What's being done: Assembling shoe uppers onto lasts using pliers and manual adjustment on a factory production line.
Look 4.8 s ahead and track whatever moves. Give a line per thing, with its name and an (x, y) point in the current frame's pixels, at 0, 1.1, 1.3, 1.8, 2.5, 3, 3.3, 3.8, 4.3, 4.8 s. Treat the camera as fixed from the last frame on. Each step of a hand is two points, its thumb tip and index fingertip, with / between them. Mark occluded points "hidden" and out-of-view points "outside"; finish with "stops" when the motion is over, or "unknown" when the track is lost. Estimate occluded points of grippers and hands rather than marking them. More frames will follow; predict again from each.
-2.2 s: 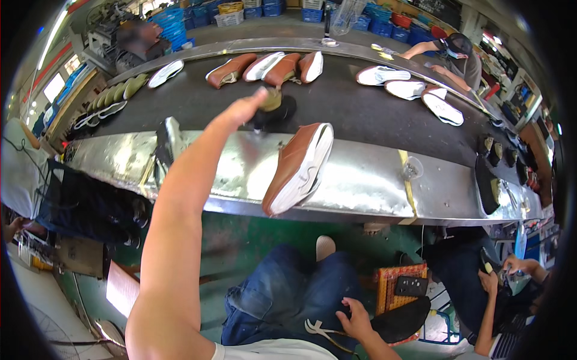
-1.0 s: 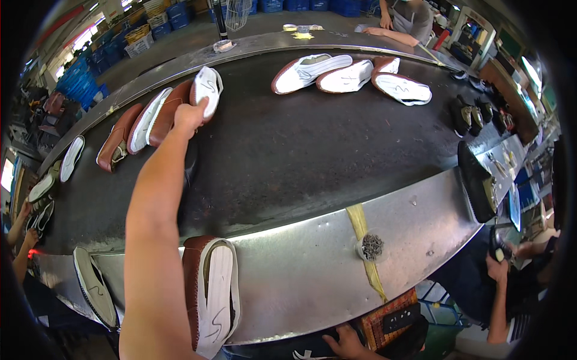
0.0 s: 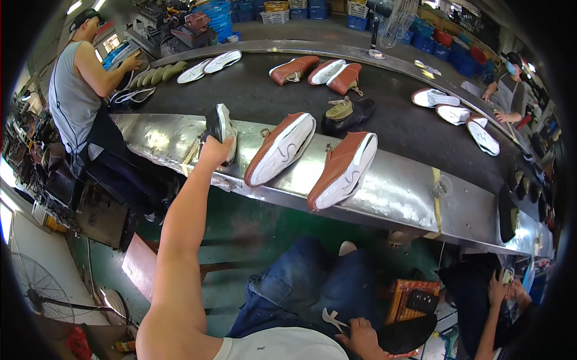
black shoe with white insole: (221, 133) (300, 313) (289, 311) (293, 309) (301, 304) (335, 311) (335, 321) (330, 323) (346, 300) (340, 284)
metal lasting pliers: (337, 323) (337, 285) (344, 314) (328, 304) (335, 292) (332, 327) (329, 347) stops
left hand: (231, 138)/(211, 139) (307, 306)/(308, 264) (295, 301)/(297, 270) (300, 289)/(304, 267) (308, 281)/(313, 260) (324, 321)/(332, 300) (326, 344)/(333, 305) (321, 311)/(328, 291) (334, 316)/(355, 300) (337, 287)/(351, 267)
right hand: (337, 337)/(351, 323) (320, 313)/(325, 301) (327, 336)/(328, 329) (312, 319)/(310, 320) (324, 314)/(329, 313) (349, 315)/(326, 321) (348, 314)/(332, 315) (343, 324)/(330, 325) (361, 307)/(358, 305) (339, 294)/(353, 256)

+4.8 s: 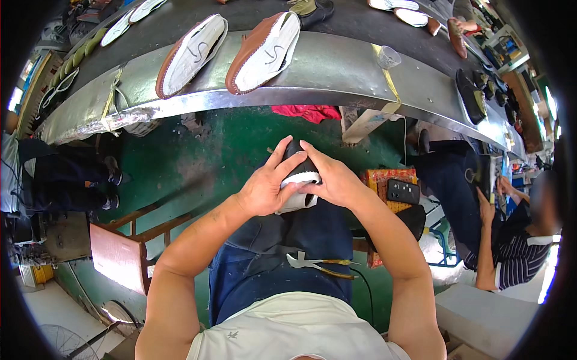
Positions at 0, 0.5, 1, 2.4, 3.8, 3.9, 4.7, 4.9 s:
black shoe with white insole: (298, 178) (296, 178) (291, 182) (302, 182) (308, 218) (307, 216) (306, 209) (309, 210)
metal lasting pliers: (317, 265) (317, 265) (317, 265) (317, 265) (317, 231) (315, 230) (334, 216) (328, 198)
left hand: (297, 185)/(304, 154) (292, 185)/(299, 156) (296, 196)/(295, 167) (303, 203)/(285, 149) (290, 220)/(293, 207) (284, 207)/(294, 205) (299, 214)/(306, 193) (303, 220)/(310, 196)
right hand: (301, 194)/(303, 142) (303, 184)/(301, 144) (300, 192)/(298, 157) (325, 261)/(331, 241) (331, 250)/(336, 241) (325, 248)/(331, 241) (337, 234)/(340, 232) (330, 205)/(335, 206)

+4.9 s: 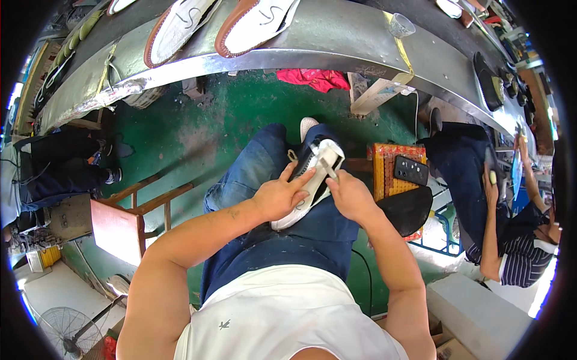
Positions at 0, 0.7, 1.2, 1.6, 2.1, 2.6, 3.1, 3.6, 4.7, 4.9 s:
black shoe with white insole: (308, 183) (307, 179) (299, 193) (304, 187) (308, 189) (311, 190) (314, 193) (313, 194) (300, 190) (299, 190)
metal lasting pliers: (329, 171) (336, 201) (348, 206) (325, 204) (329, 201) (331, 200) (330, 203) (336, 194) (324, 199) (346, 194)
left hand: (302, 194)/(311, 168) (283, 213)/(283, 169) (319, 171)/(310, 145) (291, 180)/(292, 166) (301, 179)/(291, 184) (305, 181)/(296, 186) (308, 182)/(298, 188) (309, 185)/(298, 191) (311, 170)/(307, 167) (313, 170)/(306, 167)
right hand: (331, 180)/(337, 181) (338, 210)/(332, 217) (342, 226)/(340, 220) (328, 224)/(333, 219) (333, 211)/(326, 215) (333, 214)/(325, 217) (334, 219)/(324, 221) (338, 213)/(345, 219) (325, 211)/(318, 217) (346, 209)/(340, 211)

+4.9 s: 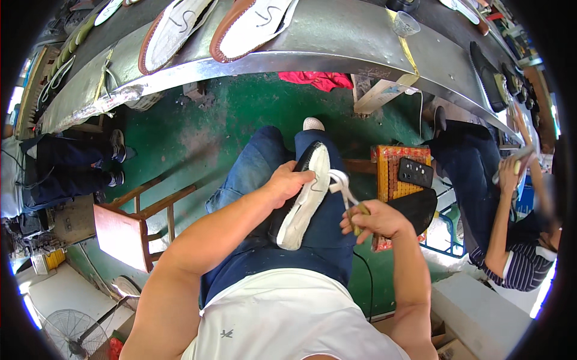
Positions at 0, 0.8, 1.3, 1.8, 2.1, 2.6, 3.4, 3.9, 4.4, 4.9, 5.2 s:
metal lasting pliers: (348, 200) (318, 210) (318, 219) (317, 223) (316, 225) (304, 225) (328, 232) (315, 209) (329, 233) (331, 229) (333, 226)
left hand: (314, 175)/(308, 171) (318, 179)/(303, 169) (315, 189)/(303, 172) (315, 196)/(304, 165) (314, 203)/(299, 168) (308, 201)/(296, 168) (297, 232)/(284, 189) (295, 228)/(283, 183) (269, 187)/(301, 194) (271, 181)/(302, 187) (270, 180)/(304, 188)
right hand: (349, 214)/(343, 216) (334, 227)/(334, 205) (330, 236)/(335, 231) (339, 241)/(343, 235) (330, 251)/(333, 248) (320, 250)/(325, 244) (340, 257)/(345, 258) (320, 236)/(326, 237) (326, 257)/(336, 241) (292, 254)/(293, 237) (290, 259)/(288, 254)

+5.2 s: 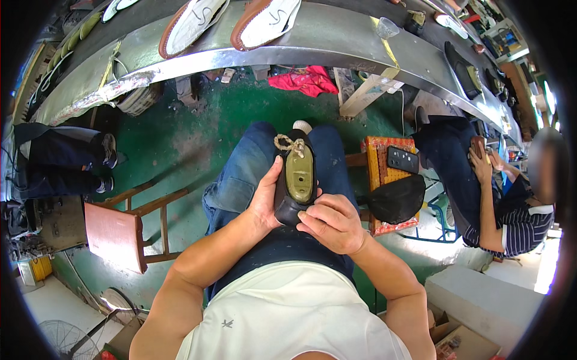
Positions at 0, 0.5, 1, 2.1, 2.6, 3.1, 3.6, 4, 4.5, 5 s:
black shoe with white insole: (296, 178) (297, 175) (296, 150) (373, 3) stops
brown shoe with white insole: (266, 20) (266, 20) (266, 20) (266, 20) (275, 23) (269, 23) (269, 23) (269, 23) (269, 23) (264, 40)
pair of brown shoes with white insoles: hidden hidden outside outside outside outside outside (165, 3) (142, 43) (142, 43)
left hand: (277, 157)/(308, 163) (277, 154)/(314, 164) (268, 156)/(316, 164) (249, 25)/(233, 3) outside outside outside (152, 9)/(133, 23) (204, 14)/outside outside
right hand: (302, 228)/(303, 216) (339, 179)/(332, 169) (331, 215)/(334, 181) (346, 28)/(350, 24) (350, 36)/(351, 25) (343, 16)/(344, 16) (340, 14)/(341, 14) (338, 13)/(341, 14) (332, 163)/(338, 153) (334, 227)/(338, 215)

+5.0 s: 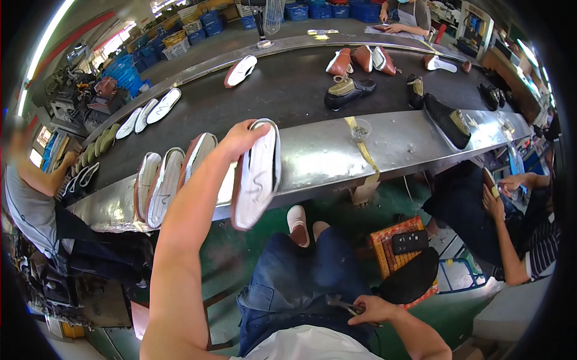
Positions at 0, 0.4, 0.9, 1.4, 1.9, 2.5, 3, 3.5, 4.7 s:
brown shoe with white insole: (255, 175) (277, 292) (271, 300) (276, 291) (276, 288) (275, 283) (282, 306) (286, 315) (320, 283)
metal lasting pliers: (348, 307) (354, 280) (323, 277) (314, 263) (327, 270) (322, 222) (378, 278) (359, 286) (355, 287)
left hand: (263, 132)/(254, 127) (267, 283)/(253, 252) (255, 291)/(249, 267) (254, 270)/(253, 256) (251, 264)/(250, 250) (253, 261)/(250, 247) (282, 328)/(274, 320) (287, 338)/(272, 322) (302, 286)/(309, 281)
right hand: (349, 320)/(354, 307) (341, 315)/(338, 310) (288, 318)/(281, 318) (289, 288)/(291, 279) (293, 297)/(298, 292) (281, 260)/(287, 256) (280, 309)/(283, 295) (281, 314)/(275, 293) (328, 296)/(330, 293)

